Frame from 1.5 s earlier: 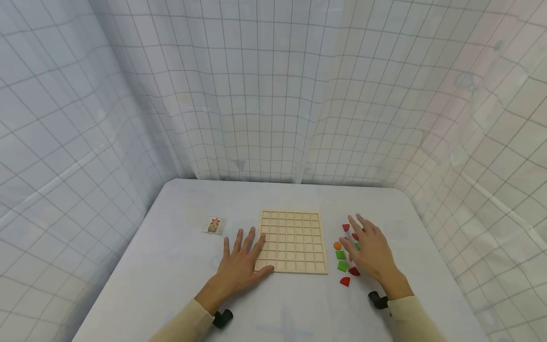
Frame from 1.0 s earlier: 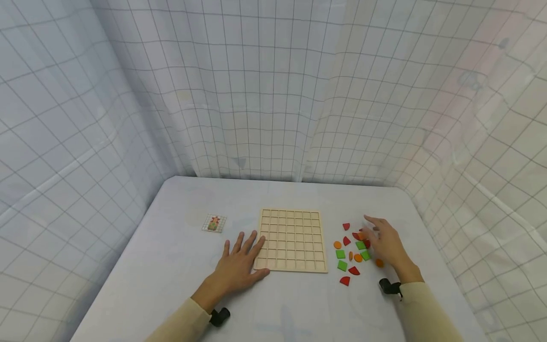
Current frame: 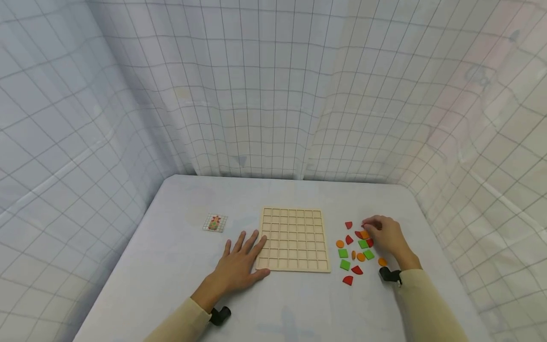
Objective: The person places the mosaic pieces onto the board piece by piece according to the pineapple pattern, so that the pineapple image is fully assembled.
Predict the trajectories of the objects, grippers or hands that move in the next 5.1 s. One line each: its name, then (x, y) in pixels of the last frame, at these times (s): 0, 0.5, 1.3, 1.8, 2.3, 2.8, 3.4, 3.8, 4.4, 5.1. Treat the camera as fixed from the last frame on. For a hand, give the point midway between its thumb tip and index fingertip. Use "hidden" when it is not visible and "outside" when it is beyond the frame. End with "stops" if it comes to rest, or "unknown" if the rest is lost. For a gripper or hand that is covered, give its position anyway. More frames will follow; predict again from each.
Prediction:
red triangle tile: (363, 228) (356, 219) (331, 220) (308, 219) (294, 220) stops
right hand: (353, 225) (347, 218) (321, 217) (300, 217) (286, 216) (283, 218) (283, 220) (285, 219) (307, 220) (335, 232)

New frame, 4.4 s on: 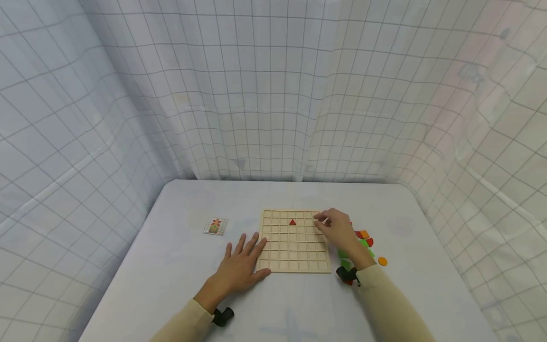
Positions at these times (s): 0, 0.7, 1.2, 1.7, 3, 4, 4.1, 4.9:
orange square tile: (364, 234) (364, 234) (364, 234) (364, 234) (366, 234) (334, 229) (329, 228) (298, 229)
right hand: (306, 221) (335, 232) (340, 243) (349, 240) (352, 232) (323, 228) (319, 230) (289, 231)

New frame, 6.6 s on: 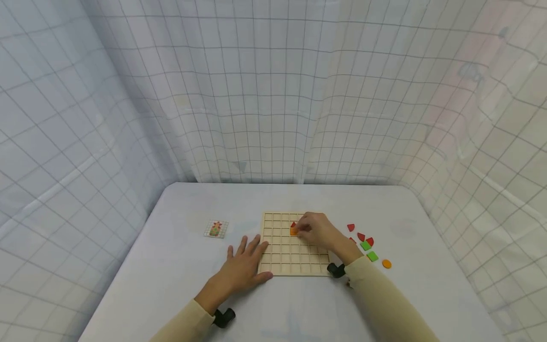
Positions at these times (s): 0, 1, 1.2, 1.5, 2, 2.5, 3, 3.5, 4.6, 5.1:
red quarter-circle tile: (350, 227) (350, 227) (350, 227) (350, 226) (350, 227) (343, 226) (323, 226) (308, 231) (302, 231) (302, 231)
right hand: (288, 232) (327, 226) (332, 227) (339, 230) (339, 231) (331, 227) (312, 228) (298, 233) (293, 231) (293, 231)

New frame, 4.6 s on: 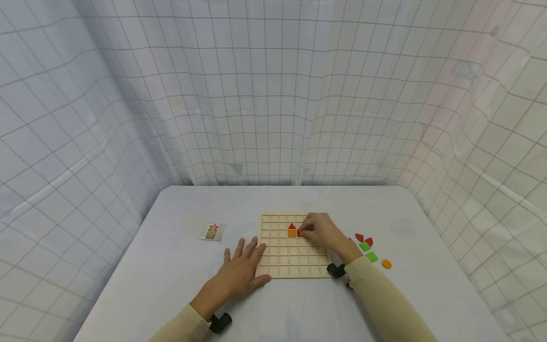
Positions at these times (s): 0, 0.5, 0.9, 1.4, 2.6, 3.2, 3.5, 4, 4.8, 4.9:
red quarter-circle tile: (359, 237) (359, 237) (359, 237) (359, 237) (359, 233) (360, 234) (359, 234) (354, 229) (326, 229) (322, 229)
right hand: (291, 232) (291, 232) (291, 232) (304, 229) (347, 236) (348, 239) (348, 239) (343, 234) (315, 232) (312, 232)

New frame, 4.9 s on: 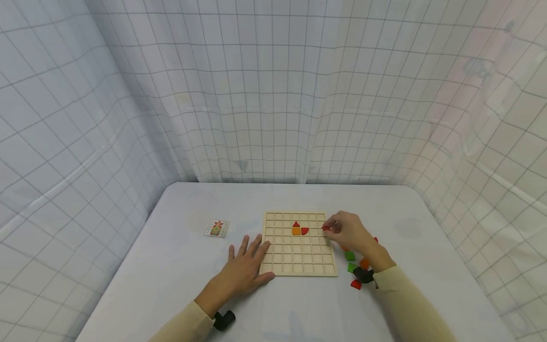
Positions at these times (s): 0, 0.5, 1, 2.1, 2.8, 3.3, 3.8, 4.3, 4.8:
red quarter-circle tile: (327, 228) (306, 228) (292, 229) stops
right hand: (316, 231) (297, 231) (284, 232) (277, 233) (278, 231) (282, 227) (289, 227) (310, 230) (330, 240)

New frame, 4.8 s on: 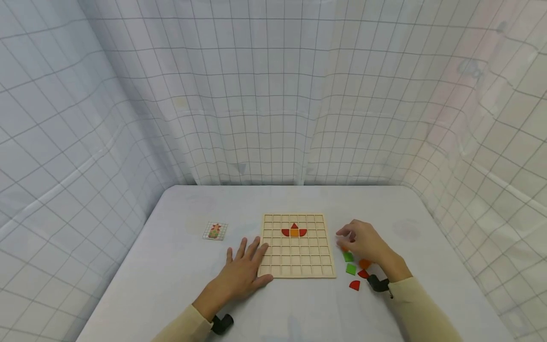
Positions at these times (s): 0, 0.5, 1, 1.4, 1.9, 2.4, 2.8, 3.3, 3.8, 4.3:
orange round tile: (344, 248) (343, 247) (344, 248) (344, 247) (343, 244) (339, 242) (329, 242) (315, 241) (303, 242) (297, 242)
right hand: (328, 241) (332, 249) (331, 249) (331, 248) (332, 247) (326, 243) (317, 243) (304, 242) (292, 244) (286, 244)

